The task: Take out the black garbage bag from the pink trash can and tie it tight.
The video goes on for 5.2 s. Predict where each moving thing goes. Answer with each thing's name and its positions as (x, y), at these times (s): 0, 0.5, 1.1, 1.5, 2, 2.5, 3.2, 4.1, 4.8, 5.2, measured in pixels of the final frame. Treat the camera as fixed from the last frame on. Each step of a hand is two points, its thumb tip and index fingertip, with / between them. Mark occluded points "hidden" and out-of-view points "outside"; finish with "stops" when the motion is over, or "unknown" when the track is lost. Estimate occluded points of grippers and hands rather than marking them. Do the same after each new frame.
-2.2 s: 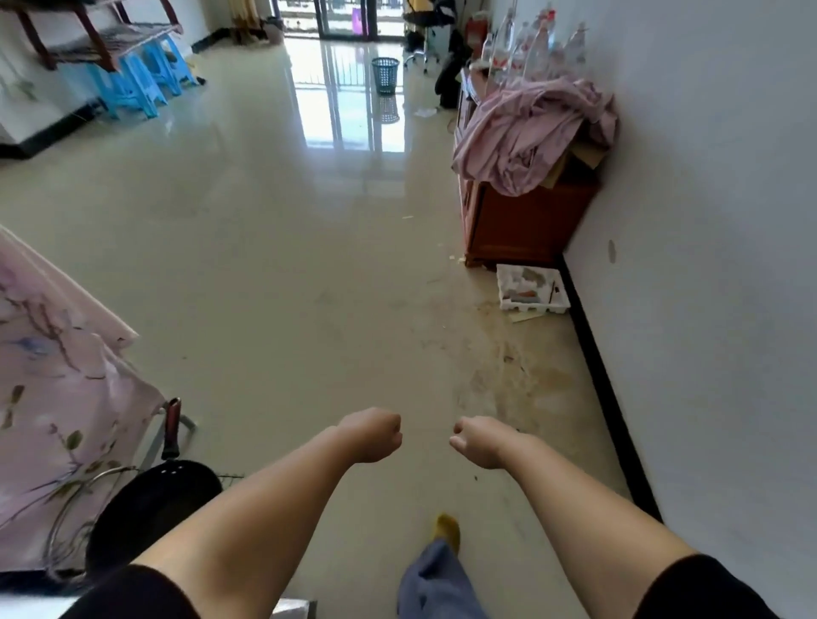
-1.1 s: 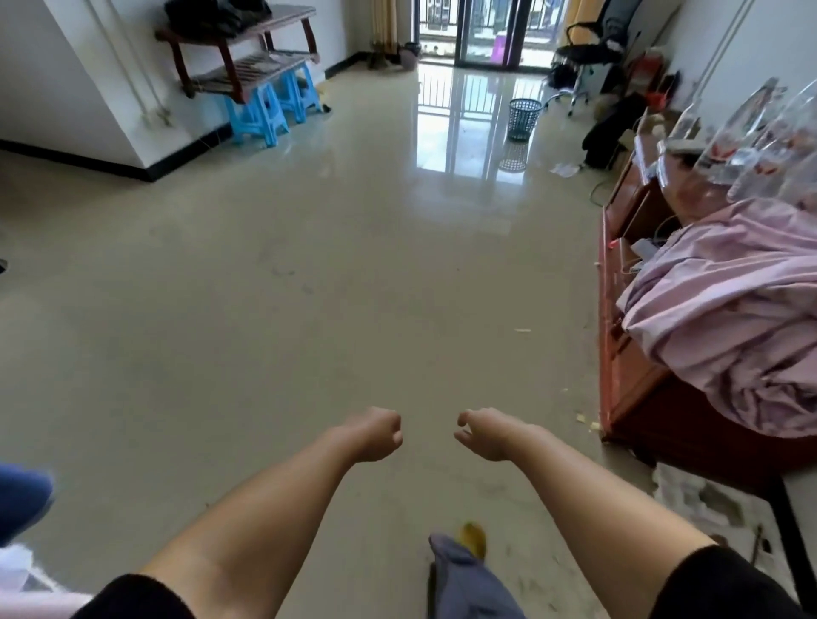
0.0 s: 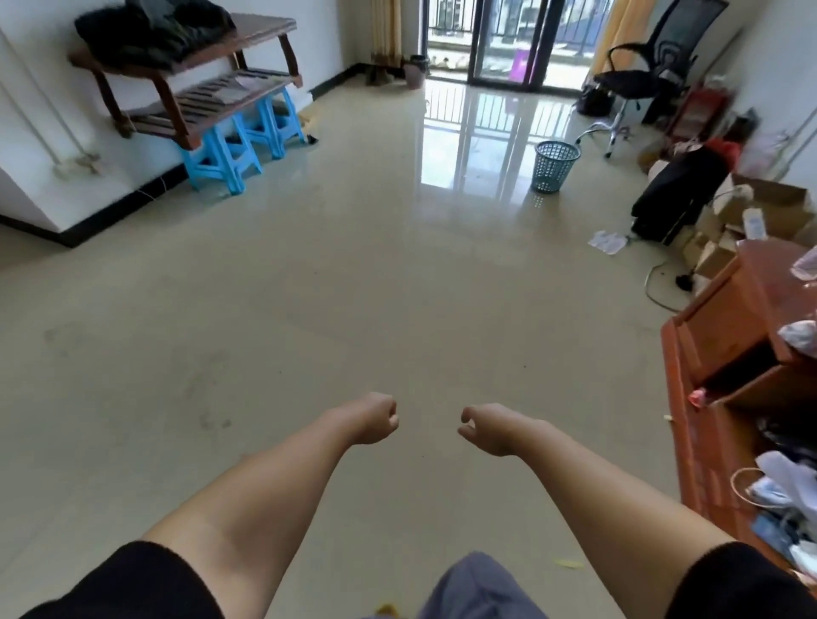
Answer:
left hand: (394, 413)/(386, 418) (438, 249)/(432, 259) (413, 149)/(409, 158) (425, 117)/(422, 125) (433, 85)/(431, 93) (423, 57)/(421, 64) (421, 36)/(419, 42) (416, 13)/(415, 19) (412, 7)/(411, 12) (417, 17)/(417, 21)
right hand: (460, 424)/(467, 416) (485, 256)/(489, 261) (444, 146)/(448, 153) (452, 116)/(455, 122) (458, 87)/(460, 94) (443, 56)/(445, 62) (438, 37)/(441, 43) (432, 16)/(434, 21) (425, 8)/(427, 14) (426, 19)/(428, 24)

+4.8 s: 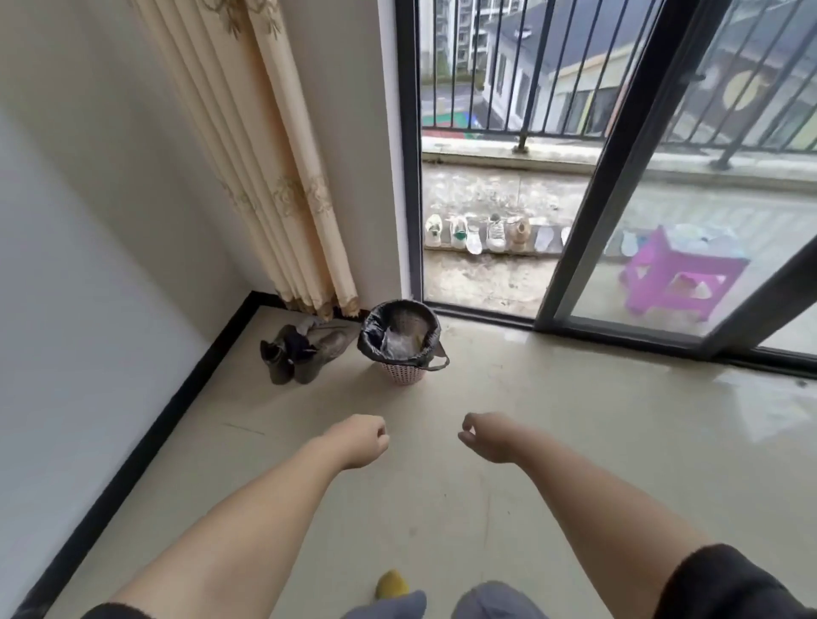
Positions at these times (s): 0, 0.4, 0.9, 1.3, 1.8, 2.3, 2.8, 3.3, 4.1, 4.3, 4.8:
black garbage bag: (401, 334) (401, 334) (401, 334) (401, 334) (400, 341) (401, 340) (394, 339) (395, 347) (400, 351) (400, 352) (399, 358)
left hand: (384, 435)/(383, 439) (405, 359)/(407, 368) (390, 363)/(391, 371) (388, 357)/(392, 363) (391, 360)/(399, 371) (372, 358)/(373, 357) (398, 345)/(407, 343) (367, 342)/(368, 333) (413, 330)/(393, 322) (395, 328)/(403, 326) (398, 345)/(407, 340)
right hand: (462, 430)/(471, 430) (449, 357)/(455, 364) (426, 359)/(430, 370) (423, 351)/(423, 361) (435, 356)/(428, 370) (445, 350)/(443, 347) (395, 353)/(394, 340) (424, 348)/(413, 351) (413, 349)/(401, 352) (414, 349)/(404, 351) (413, 348)/(402, 344)

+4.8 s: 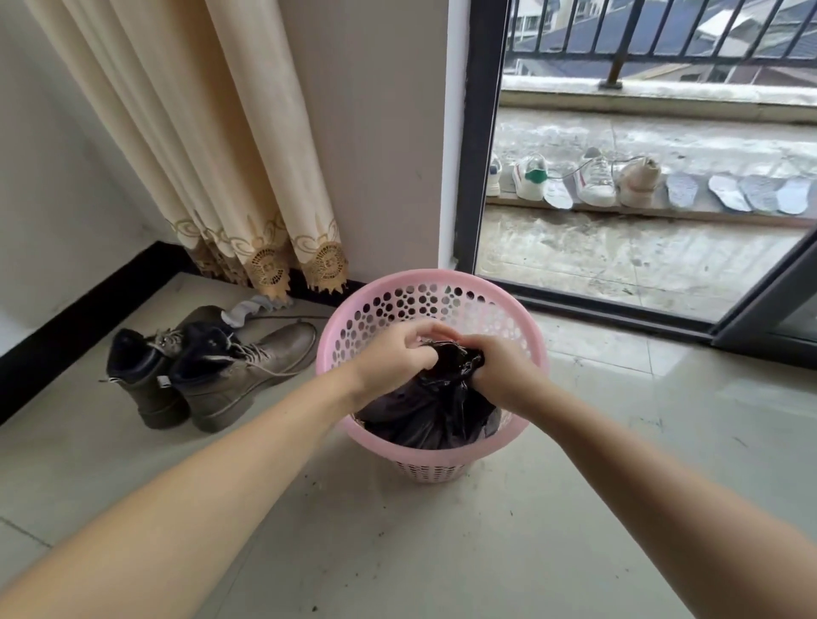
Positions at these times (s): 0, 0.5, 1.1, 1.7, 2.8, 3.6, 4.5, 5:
black garbage bag: (431, 396) (411, 329) (535, 319) (511, 453) (510, 423) (518, 451) (519, 462) (510, 467)
pink perforated trash can: (430, 373) (424, 393) (359, 317) stops
left hand: (431, 355)/(462, 342) (345, 413)/(349, 403) (361, 344)/(358, 352) (461, 372)/(456, 386) (447, 228)/(445, 235) (502, 326)/(510, 327) (521, 365)/(529, 383) (493, 366)/(490, 385)
right hand: (476, 368)/(441, 354) (457, 279)/(440, 246) (586, 267)/(575, 230) (529, 396)/(524, 387) (595, 242)/(592, 260) (523, 314)/(516, 344) (551, 373)/(537, 349) (519, 359)/(509, 340)

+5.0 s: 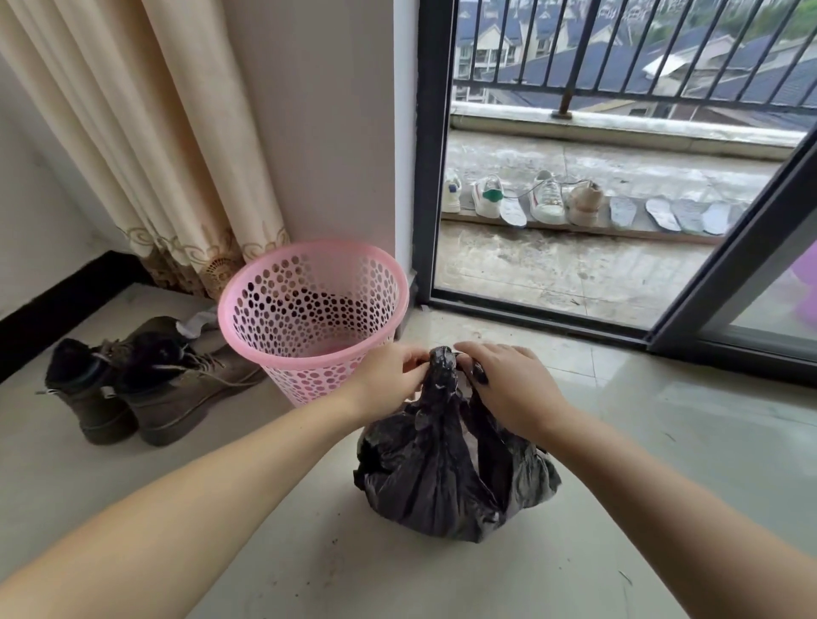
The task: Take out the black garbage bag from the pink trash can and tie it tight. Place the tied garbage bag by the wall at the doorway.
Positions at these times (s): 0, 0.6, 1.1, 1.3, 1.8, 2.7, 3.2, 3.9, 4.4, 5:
black garbage bag: (453, 462) (451, 469) (454, 460) (452, 461) (450, 460) (443, 495) (506, 363) hidden hidden hidden
left hand: (435, 365)/(432, 383) (338, 434)/(313, 446) (418, 371)/(416, 378) (424, 370)/(424, 370) (425, 393)/(460, 348) (436, 426)/(407, 440) (540, 266)/(479, 267) unknown
right hand: (459, 358)/(452, 341) (610, 456)/(607, 476) (526, 337)/(520, 365) (447, 380)/(440, 361) (430, 379)/(445, 399) (449, 431)/(461, 440) (570, 291)/(603, 315) unknown

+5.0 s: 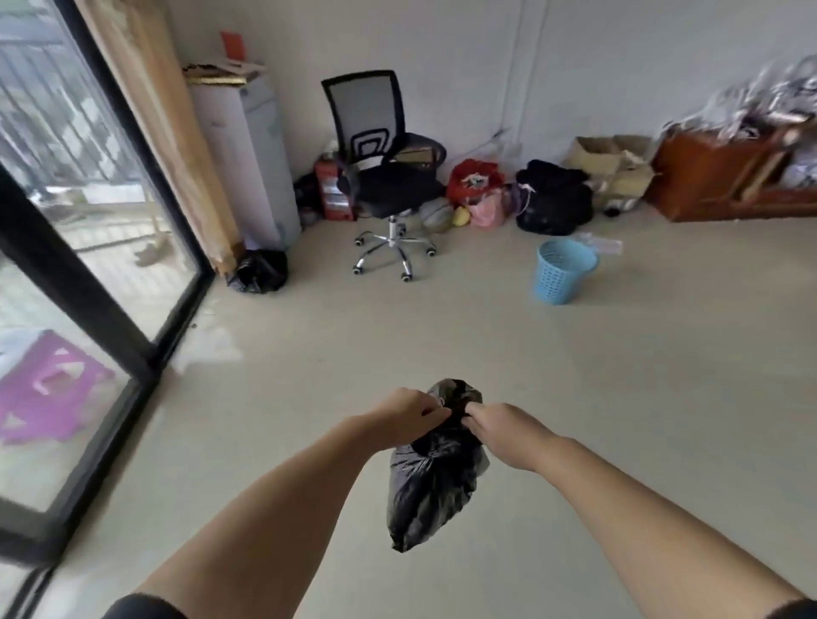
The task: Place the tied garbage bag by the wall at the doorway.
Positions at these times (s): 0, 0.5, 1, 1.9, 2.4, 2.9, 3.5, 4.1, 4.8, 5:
black garbage bag: (434, 470) (683, 423) (758, 331) outside outside outside outside outside outside outside
left hand: (448, 408)/(421, 425) (712, 354)/(678, 363) (799, 288)/(780, 295) outside outside outside outside outside outside outside
right hand: (463, 415)/(481, 427) (723, 365)/(737, 379) outside outside outside outside outside outside outside outside

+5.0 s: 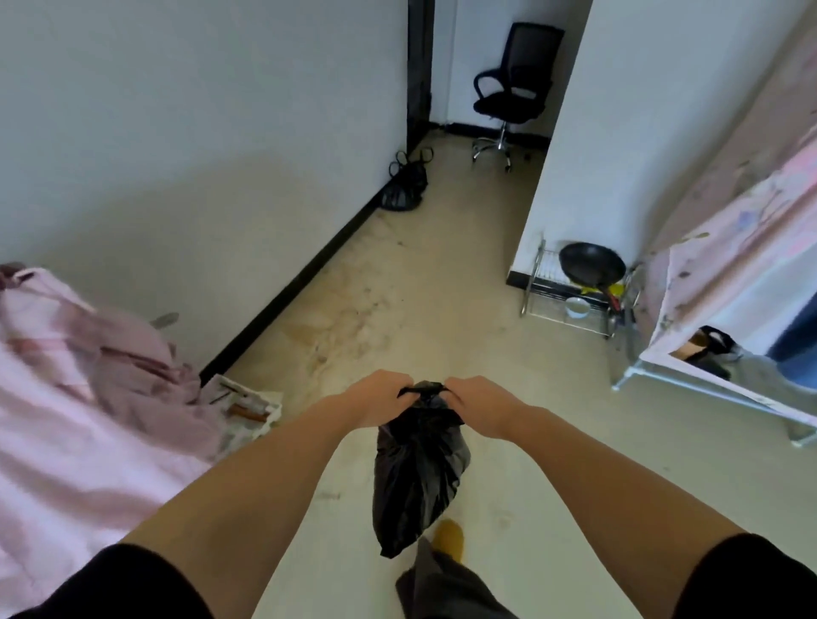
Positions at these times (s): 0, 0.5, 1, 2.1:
black garbage bag: (419, 467) (437, 273) (418, 181) (392, 111)
left hand: (415, 389)/(402, 400) (429, 234)/(421, 240) (421, 157)/(416, 159) (397, 96)/(394, 103)
right hand: (443, 389)/(453, 403) (446, 225)/(455, 233) (434, 153)/(437, 163) (407, 95)/(411, 102)

